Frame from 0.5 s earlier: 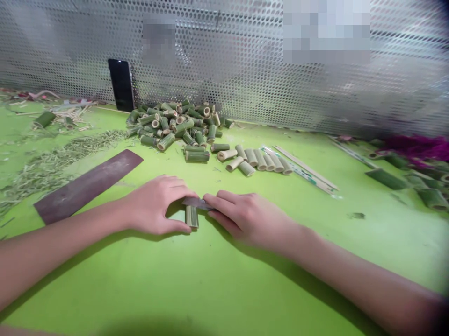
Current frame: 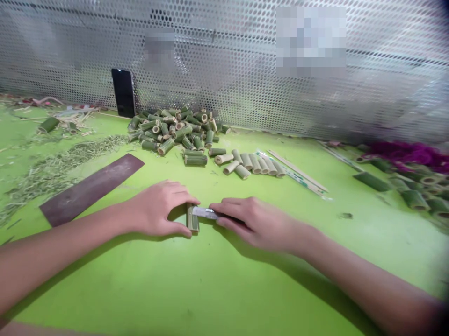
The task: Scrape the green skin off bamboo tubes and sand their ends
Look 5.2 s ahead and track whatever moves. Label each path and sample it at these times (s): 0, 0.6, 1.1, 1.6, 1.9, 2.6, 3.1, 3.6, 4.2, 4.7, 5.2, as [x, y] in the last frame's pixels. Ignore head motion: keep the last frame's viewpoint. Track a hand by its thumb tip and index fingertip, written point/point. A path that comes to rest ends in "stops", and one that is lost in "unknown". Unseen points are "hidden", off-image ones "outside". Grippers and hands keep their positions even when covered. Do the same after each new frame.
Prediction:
utility knife: [215, 216] [212, 217] [220, 217] [207, 217] [213, 219] [211, 206] [210, 205] [211, 208] [218, 213] [208, 205] [215, 216]
left hand: [199, 239]/[199, 205] [200, 240]/[199, 207] [199, 239]/[200, 207] [200, 238]/[200, 206] [201, 238]/[200, 208] [196, 234]/[202, 204] [200, 238]/[199, 208] [202, 238]/[196, 210] [200, 238]/[198, 206] [199, 239]/[191, 212] [189, 233]/[194, 210]
right hand: [216, 219]/[205, 215] [215, 221]/[206, 219] [221, 217]/[208, 215] [211, 222]/[200, 215] [215, 222]/[205, 221] [214, 210]/[208, 203] [214, 209]/[208, 203] [214, 214]/[207, 209] [219, 217]/[208, 212] [211, 209]/[206, 204] [215, 221]/[207, 217]

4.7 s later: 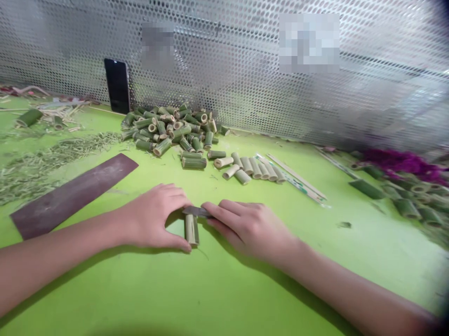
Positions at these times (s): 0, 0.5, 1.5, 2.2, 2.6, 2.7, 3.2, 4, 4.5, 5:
partly scraped bamboo tube: [192, 229] [189, 228] [189, 228] [189, 230] [191, 231] [191, 231] [191, 231] [181, 220] [188, 232] [188, 233]
utility knife: [206, 213] [214, 225] [213, 232] [214, 261] [209, 217] [207, 217] [204, 214] [207, 238] [202, 217] [208, 229]
left hand: [196, 251]/[188, 220] [185, 244]/[190, 217] [188, 246]/[188, 219] [191, 251]/[188, 220] [194, 256]/[191, 218] [193, 256]/[192, 217] [196, 256]/[188, 219] [186, 241]/[180, 208] [190, 254]/[187, 219] [186, 253]/[182, 223]
right hand: [209, 218]/[203, 211] [213, 231]/[204, 225] [216, 236]/[204, 230] [216, 262]/[208, 259] [210, 223]/[210, 222] [207, 223]/[209, 222] [204, 221]/[204, 218] [210, 246]/[208, 245] [203, 224]/[204, 223] [209, 236]/[213, 242]

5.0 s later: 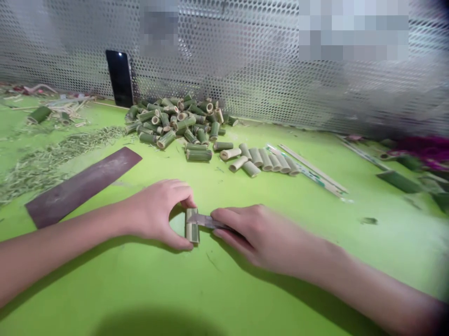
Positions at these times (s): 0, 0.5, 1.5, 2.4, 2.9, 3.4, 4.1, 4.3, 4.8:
utility knife: [213, 222] [209, 222] [220, 232] [216, 237] [218, 213] [212, 209] stops
left hand: [190, 245]/[186, 215] [193, 243]/[184, 216] [192, 244]/[185, 215] [191, 246]/[184, 214] [196, 250]/[188, 214] [199, 254]/[194, 213] stops
right hand: [214, 229]/[218, 235] [209, 228]/[211, 231] [217, 236]/[224, 244] [218, 244]/[222, 251] [218, 217]/[217, 217] [212, 213]/[214, 214] [215, 213]/[215, 212] [212, 213]/[213, 213] [208, 213]/[210, 215]

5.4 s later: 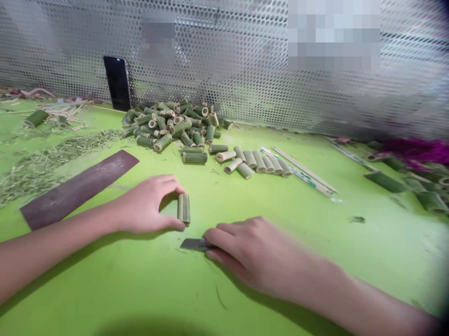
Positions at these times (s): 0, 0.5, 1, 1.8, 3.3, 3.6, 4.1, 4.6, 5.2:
partly scraped bamboo tube: [184, 209] [187, 226] [183, 230] [179, 233] [187, 231] [187, 232] [187, 235] [189, 229] [189, 230]
utility knife: [208, 245] [206, 217] [202, 219] [198, 221] [201, 230] [201, 231] [208, 242] [201, 224] [204, 227]
left hand: [190, 230]/[184, 203] [192, 256]/[187, 212] [190, 207]/[175, 215] [190, 217]/[168, 222] [192, 216]/[175, 220] [195, 221]/[175, 219] [194, 224]/[176, 221] [197, 220]/[178, 218] [199, 220]/[177, 221]
right hand: [207, 243]/[213, 247] [206, 221]/[209, 223] [201, 224]/[205, 225] [206, 229]/[204, 229] [195, 233]/[207, 241] [195, 234]/[206, 240] [205, 247]/[219, 256] [199, 226]/[204, 232] [197, 231]/[204, 244]

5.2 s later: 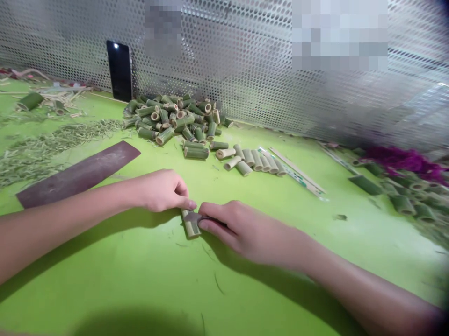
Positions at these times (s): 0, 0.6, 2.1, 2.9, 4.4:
right hand: [199, 222]/[204, 235] [203, 221]/[209, 237] [201, 220]/[204, 228] [201, 226]/[207, 238] [207, 220]/[214, 230]

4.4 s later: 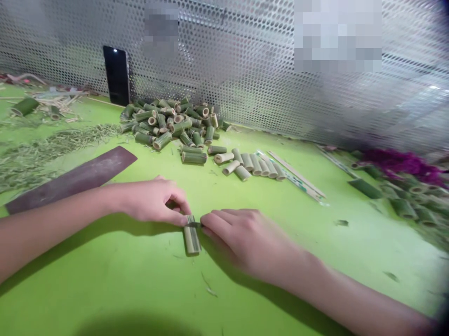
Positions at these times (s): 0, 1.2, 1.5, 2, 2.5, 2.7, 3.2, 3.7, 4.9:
utility knife: [203, 226] [201, 226] [209, 250] [200, 226] [201, 229] [211, 253] [201, 223] [197, 219] [201, 220]
left hand: [192, 223]/[182, 224] [186, 221]/[184, 224] [184, 224]/[182, 225] [184, 225]/[182, 227] [182, 228]/[181, 230] [180, 226]/[178, 228] [181, 255]/[191, 213] [186, 250]/[190, 223] [188, 250]/[190, 219]
right hand: [205, 228]/[212, 239] [196, 229]/[204, 238] [201, 247]/[204, 260] [196, 229]/[206, 238] [194, 235]/[202, 249] [205, 252]/[216, 268] [199, 229]/[207, 237] [204, 231]/[198, 229] [204, 224]/[203, 234]

